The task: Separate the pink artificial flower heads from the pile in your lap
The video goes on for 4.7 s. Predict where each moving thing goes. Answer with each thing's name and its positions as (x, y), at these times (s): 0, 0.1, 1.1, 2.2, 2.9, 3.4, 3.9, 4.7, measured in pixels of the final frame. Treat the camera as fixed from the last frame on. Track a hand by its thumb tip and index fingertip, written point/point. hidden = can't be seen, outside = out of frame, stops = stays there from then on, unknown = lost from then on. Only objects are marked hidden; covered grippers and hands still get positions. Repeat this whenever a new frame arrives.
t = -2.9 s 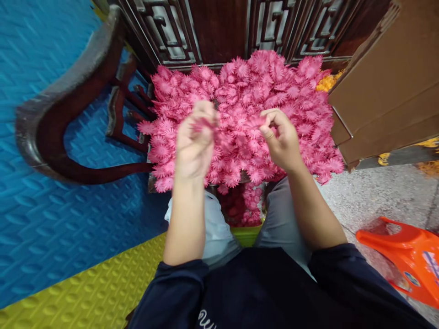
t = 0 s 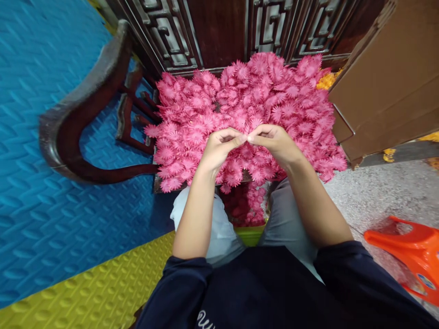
pink artificial flower head: (246, 140) (246, 141) (249, 136) (182, 112) (236, 128) (242, 128) (244, 130) (249, 133)
left hand: (250, 140)/(245, 139) (248, 138)/(244, 139) (251, 134)/(248, 136) (193, 110)/(186, 123) (237, 129)/(225, 137) (243, 131)/(241, 132) (248, 132)/(240, 135) (248, 134)/(244, 134)
right hand: (244, 140)/(249, 140) (246, 140)/(249, 141) (248, 136)/(251, 137) (291, 113)/(288, 115) (235, 132)/(235, 130) (244, 131)/(244, 128) (244, 131)/(244, 136) (252, 128)/(251, 134)

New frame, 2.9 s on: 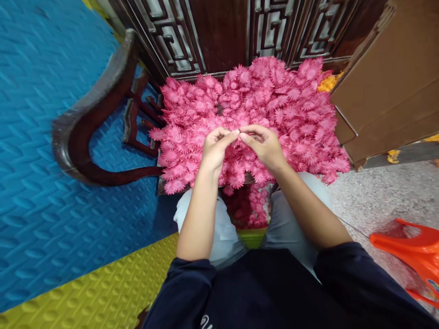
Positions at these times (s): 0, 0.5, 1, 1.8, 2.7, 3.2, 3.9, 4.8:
pink artificial flower head: (239, 131) (245, 131) (247, 133) (251, 135) (239, 131) (242, 130) (254, 130) (251, 130)
left hand: (240, 132)/(228, 140) (246, 134)/(243, 134) (250, 135)/(243, 137) (251, 136)/(247, 137) (232, 120)/(231, 132) (232, 116)/(231, 129) (254, 131)/(248, 131) (243, 128)/(244, 129)
right hand: (238, 135)/(238, 132) (247, 134)/(246, 131) (246, 134)/(246, 138) (254, 131)/(253, 137) (253, 128)/(256, 139) (267, 122)/(263, 130) (255, 130)/(256, 135) (259, 124)/(260, 133)

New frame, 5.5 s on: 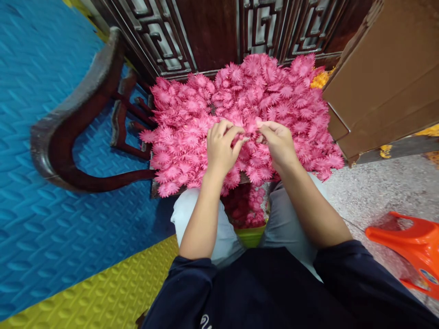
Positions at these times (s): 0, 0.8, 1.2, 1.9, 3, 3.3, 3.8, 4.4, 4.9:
pink artificial flower head: (250, 131) (244, 133) (245, 130) (246, 137) (247, 133) (248, 132) (249, 136) (226, 124) (222, 124)
left hand: (246, 137)/(243, 134) (245, 138)/(241, 139) (246, 134)/(240, 140) (250, 131)/(250, 137) (246, 136)/(242, 136) (247, 136)/(244, 133) (251, 141)/(246, 140) (222, 123)/(217, 134) (220, 123)/(217, 133)
right hand: (254, 120)/(254, 129) (245, 134)/(246, 134) (246, 123)/(254, 130) (284, 109)/(273, 123) (243, 137)/(254, 139) (244, 137)/(257, 140) (246, 136)/(255, 144) (244, 129)/(251, 136) (247, 123)/(244, 126)

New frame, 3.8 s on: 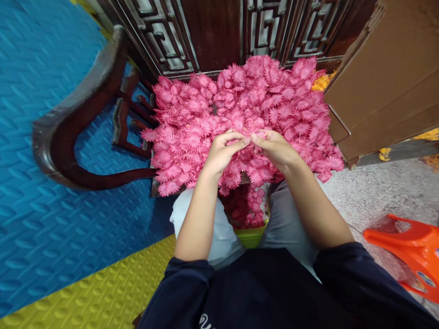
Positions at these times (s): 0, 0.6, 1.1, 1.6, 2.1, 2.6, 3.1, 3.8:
pink artificial flower head: (252, 136) (229, 124) (226, 124) (240, 131) (237, 146) (225, 131) (239, 133) (240, 129)
left hand: (254, 141)/(249, 140) (226, 123)/(220, 134) (223, 123)/(220, 133) (240, 136)/(240, 139) (219, 133)/(225, 127) (227, 133)/(218, 119) (244, 140)/(232, 133) (239, 129)/(235, 128)
right hand: (250, 136)/(258, 145) (247, 129)/(254, 136) (250, 124)/(246, 127) (237, 139)/(250, 143) (235, 149)/(250, 145) (237, 134)/(241, 133) (239, 136)/(244, 142) (242, 136)/(240, 134)

